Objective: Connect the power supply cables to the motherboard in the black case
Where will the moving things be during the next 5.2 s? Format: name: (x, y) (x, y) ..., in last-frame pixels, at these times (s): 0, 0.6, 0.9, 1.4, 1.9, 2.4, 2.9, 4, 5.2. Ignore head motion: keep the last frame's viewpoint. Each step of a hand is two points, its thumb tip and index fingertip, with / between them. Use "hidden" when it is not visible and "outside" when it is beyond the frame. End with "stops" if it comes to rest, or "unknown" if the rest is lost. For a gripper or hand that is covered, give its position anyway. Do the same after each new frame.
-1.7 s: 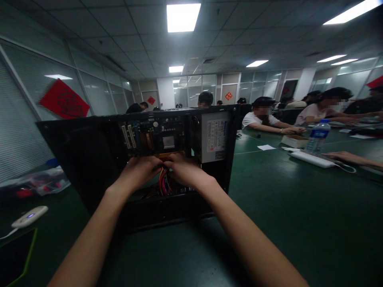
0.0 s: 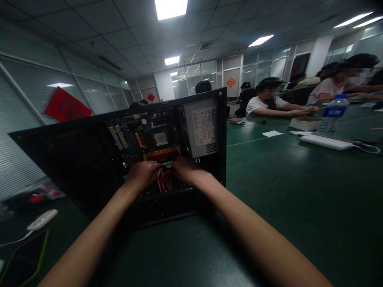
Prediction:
right hand: (175, 170)/(173, 169) (175, 171)/(172, 169) (174, 171)/(172, 170) (175, 171)/(172, 170) (173, 171)/(171, 170) (167, 165)/(165, 166) (168, 164)/(168, 165) stops

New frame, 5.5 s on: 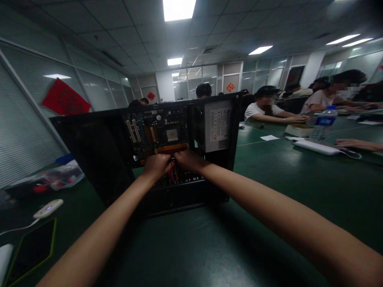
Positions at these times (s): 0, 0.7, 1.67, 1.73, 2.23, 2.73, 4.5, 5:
black open computer case: (154, 155) (154, 155) (158, 158) (159, 158) (161, 155) (184, 154) hidden hidden
left hand: (171, 163)/(168, 163) (171, 162)/(168, 164) (151, 198)/(142, 198) (152, 195)/(141, 197) (153, 193)/(141, 192) (182, 197)/(167, 197) unknown
right hand: (178, 159)/(177, 161) (178, 159)/(177, 160) (187, 189)/(200, 182) (187, 188)/(199, 182) (189, 186)/(199, 181) (214, 183)/(223, 178) unknown

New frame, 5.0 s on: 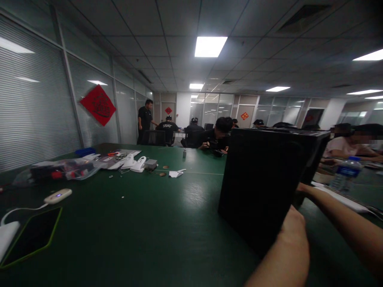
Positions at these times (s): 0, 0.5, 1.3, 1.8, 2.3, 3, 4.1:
black open computer case: hidden (263, 175) (203, 176) (170, 175) (169, 175) (173, 172) (173, 172)

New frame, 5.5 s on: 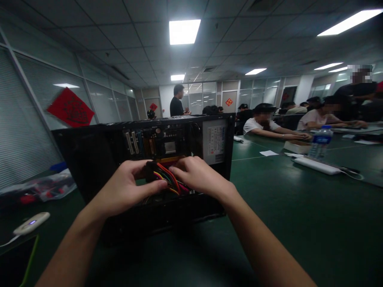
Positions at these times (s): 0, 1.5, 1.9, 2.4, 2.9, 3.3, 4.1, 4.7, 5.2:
multicolored power cable bundle with connector: (166, 177) (172, 167) (173, 167) (173, 166) (174, 167) (174, 168) (172, 165) (171, 163) (174, 162)
left hand: (168, 185)/(167, 176) (167, 169)/(164, 152) (169, 168)/(168, 148) (172, 168)/(164, 147) (172, 168)/(164, 146) (172, 170)/(165, 149) (172, 171)/(162, 144) (171, 171)/(162, 143) (168, 160)/(166, 158)
right hand: (169, 167)/(172, 176) (172, 150)/(177, 168) (170, 149)/(173, 166) (169, 152)/(173, 169) (163, 158)/(173, 170) (166, 163)/(171, 172) (165, 162)/(165, 168) (164, 165)/(164, 165) (168, 160)/(167, 164)

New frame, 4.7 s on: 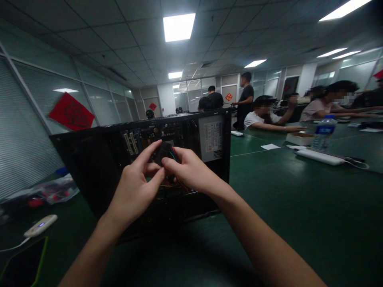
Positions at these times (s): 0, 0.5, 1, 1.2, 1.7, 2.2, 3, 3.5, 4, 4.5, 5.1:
multicolored power cable bundle with connector: (169, 162) (171, 160) (168, 166) (166, 167) (170, 177) (168, 177) (170, 178) (176, 179) (176, 180) (175, 181) (172, 182)
left hand: (169, 169)/(159, 142) (164, 159)/(163, 157) (162, 166)/(161, 170) (160, 167)/(159, 171) (163, 173)/(162, 176) (160, 164)/(161, 158) (160, 168)/(160, 164) (168, 171)/(172, 170) (166, 174)/(167, 174) stops
right hand: (162, 164)/(161, 164) (164, 159)/(164, 162) (161, 168)/(160, 173) (159, 169)/(158, 175) (174, 157)/(162, 152) (170, 165)/(161, 160) (181, 172)/(179, 170) unknown

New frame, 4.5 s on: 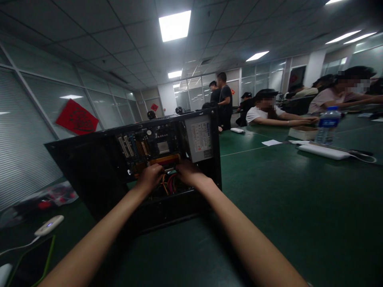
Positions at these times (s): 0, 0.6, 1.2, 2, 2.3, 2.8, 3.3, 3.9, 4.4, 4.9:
left hand: (162, 174)/(165, 174) (162, 175)/(165, 176) (163, 175)/(164, 176) (164, 176)/(165, 175) (164, 176)/(165, 176) (164, 176)/(166, 175) (165, 176)/(166, 175) (165, 176)/(167, 174) (164, 177)/(166, 174) (150, 186)/(150, 192)
right hand: (178, 175)/(177, 173) (175, 176)/(173, 176) (169, 171)/(169, 172) (171, 170)/(171, 170) (172, 170)/(171, 171) (172, 171)/(172, 172) (173, 172)/(172, 173) (172, 171)/(172, 172) (179, 171)/(179, 172) (173, 177)/(175, 178)

